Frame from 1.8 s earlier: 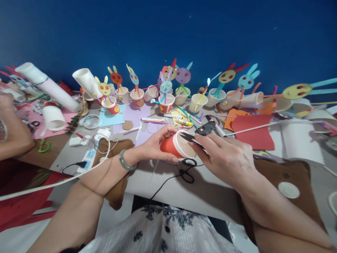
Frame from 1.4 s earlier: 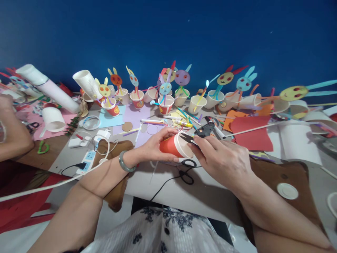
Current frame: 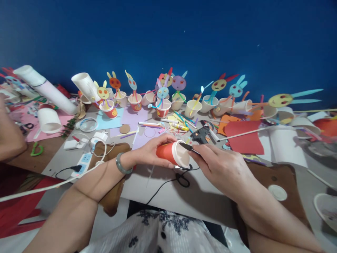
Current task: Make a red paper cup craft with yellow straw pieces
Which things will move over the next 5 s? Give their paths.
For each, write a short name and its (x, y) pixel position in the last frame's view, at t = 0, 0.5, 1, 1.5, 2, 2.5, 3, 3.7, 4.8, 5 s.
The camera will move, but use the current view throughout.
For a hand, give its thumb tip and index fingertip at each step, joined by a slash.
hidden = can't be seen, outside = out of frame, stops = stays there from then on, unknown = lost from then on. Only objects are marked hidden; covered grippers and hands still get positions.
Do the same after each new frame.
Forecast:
red paper cup: (173, 153) (173, 152) (173, 152) (174, 152) (174, 152) (172, 148) (170, 146) (170, 145) (172, 149) (172, 150)
small black and purple snips: (190, 148) (189, 147) (189, 148) (183, 180) (179, 177) (203, 135) (196, 130) (193, 142) (187, 144) (187, 144)
left hand: (174, 171)/(179, 144) (169, 169)/(179, 140) (169, 167)/(180, 140) (172, 167)/(181, 141) (168, 169)/(177, 140) (168, 165)/(176, 136) (166, 160)/(170, 132) (166, 160)/(170, 132) (167, 165)/(173, 138) (167, 165)/(173, 138)
right hand: (193, 151)/(196, 153) (193, 150)/(194, 151) (193, 154)/(193, 152) (185, 182)/(189, 175) (180, 180)/(182, 178) (191, 134)/(199, 131) (188, 133)/(194, 132) (181, 145)/(186, 137) (183, 144)/(191, 146) (183, 144)/(192, 147)

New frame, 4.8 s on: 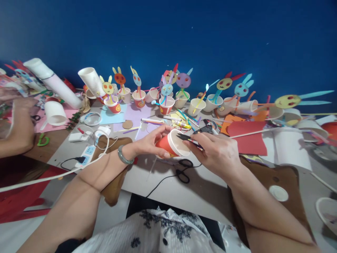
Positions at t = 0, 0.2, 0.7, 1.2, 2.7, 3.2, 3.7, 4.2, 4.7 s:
left hand: (169, 159)/(175, 134) (169, 159)/(176, 134) (167, 159)/(175, 135) (165, 161)/(175, 135) (168, 156)/(177, 134) (165, 157)/(180, 135) (165, 156)/(180, 136) (164, 156)/(180, 138) (165, 154)/(182, 140)
right hand: (186, 140)/(194, 142) (186, 140)/(195, 143) (187, 143)/(194, 145) (187, 142)/(193, 146) (188, 138)/(191, 135) (189, 139)/(193, 137) (189, 140)/(193, 138) (189, 143)/(194, 140) (189, 143)/(196, 142)

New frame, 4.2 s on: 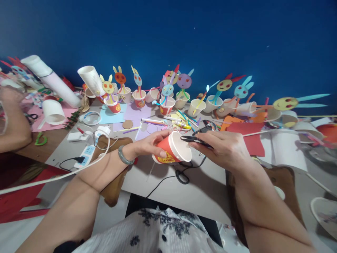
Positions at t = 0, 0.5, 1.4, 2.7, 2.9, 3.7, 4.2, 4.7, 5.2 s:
red paper cup: (173, 149) (172, 149) (171, 149) (174, 138) (174, 137) (173, 136) (174, 138) stops
small black and purple snips: (196, 141) (195, 141) (194, 141) (198, 139) (200, 135) (200, 130) (199, 130) (200, 130) (205, 130)
left hand: (166, 157)/(181, 139) (167, 155)/(183, 141) (165, 155)/(180, 143) (172, 148)/(181, 130) (176, 152)/(179, 126) (175, 148)/(182, 138) (176, 151)/(177, 138) (176, 150)/(180, 137) (175, 145)/(175, 125)
right hand: (190, 144)/(195, 141) (190, 144)/(196, 143) (190, 144)/(197, 145) (179, 141)/(192, 141) (181, 138)/(198, 140) (183, 138)/(197, 137) (181, 138)/(195, 138) (182, 137)/(195, 137) (192, 130)/(198, 135)

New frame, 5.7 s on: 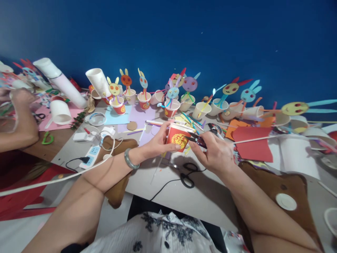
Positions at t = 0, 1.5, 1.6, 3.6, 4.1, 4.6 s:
red paper cup: (180, 138) (176, 141) (179, 147) (157, 118) (158, 121) (162, 121)
small black and purple snips: (197, 140) (220, 125) (206, 130) (189, 158) stops
yellow straws with thin stick: hidden hidden hidden (163, 151) (163, 150) (221, 126)
left hand: (182, 148)/(177, 120) (171, 148)/(183, 130) (171, 151)/(183, 133) (163, 120)/(159, 110) (165, 124)/(159, 109) (171, 131)/(162, 111)
right hand: (189, 142)/(196, 141) (212, 128)/(208, 135) (196, 135)/(198, 137) (193, 160)/(193, 160) (160, 145)/(169, 149) (228, 111)/(221, 124)

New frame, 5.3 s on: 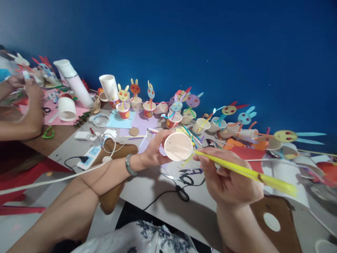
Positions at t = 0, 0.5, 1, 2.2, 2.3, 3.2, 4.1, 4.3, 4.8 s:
red paper cup: (177, 146) (179, 148) (179, 149) (179, 152) stops
yellow straws with thin stick: (240, 169) (233, 167) (230, 166) (232, 170) (230, 169) (228, 166) (229, 166) (230, 169) (231, 170)
left hand: (177, 159)/(175, 133) (178, 161)/(177, 135) (179, 164)/(179, 136) (179, 167)/(180, 138) (179, 166)/(181, 138) (180, 166)/(179, 138) (180, 167)/(181, 140) stops
right hand: (200, 156)/(200, 150) (199, 155)/(199, 149) (196, 154)/(196, 150) (184, 150)/(185, 150) (183, 149)/(185, 150) (182, 149)/(183, 149) (180, 148)/(183, 150) (182, 146)/(184, 150) (183, 147)/(185, 150)

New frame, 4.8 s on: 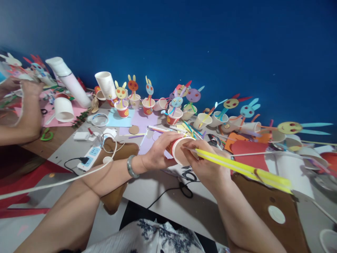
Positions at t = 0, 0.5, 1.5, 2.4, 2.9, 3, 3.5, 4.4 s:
red paper cup: (182, 150) (179, 148) (182, 138) (178, 138) (178, 138) (178, 138) (178, 136) (183, 137)
yellow straws with thin stick: (240, 168) (242, 160) (227, 171) (204, 186) (200, 185) (199, 184) (199, 179) (210, 182)
left hand: (184, 165)/(184, 137) (185, 162)/(184, 135) (177, 138)/(175, 127) (171, 128)/(168, 133) (171, 127)/(169, 132) (170, 127)/(170, 131) (171, 127)/(170, 130) (174, 131)/(177, 130)
right hand: (185, 144)/(187, 146) (183, 144)/(187, 145) (185, 140)/(182, 140) (184, 144)/(180, 147) (185, 145)/(177, 148) (184, 144)/(178, 149) (182, 141)/(179, 145) (184, 144)/(181, 146)

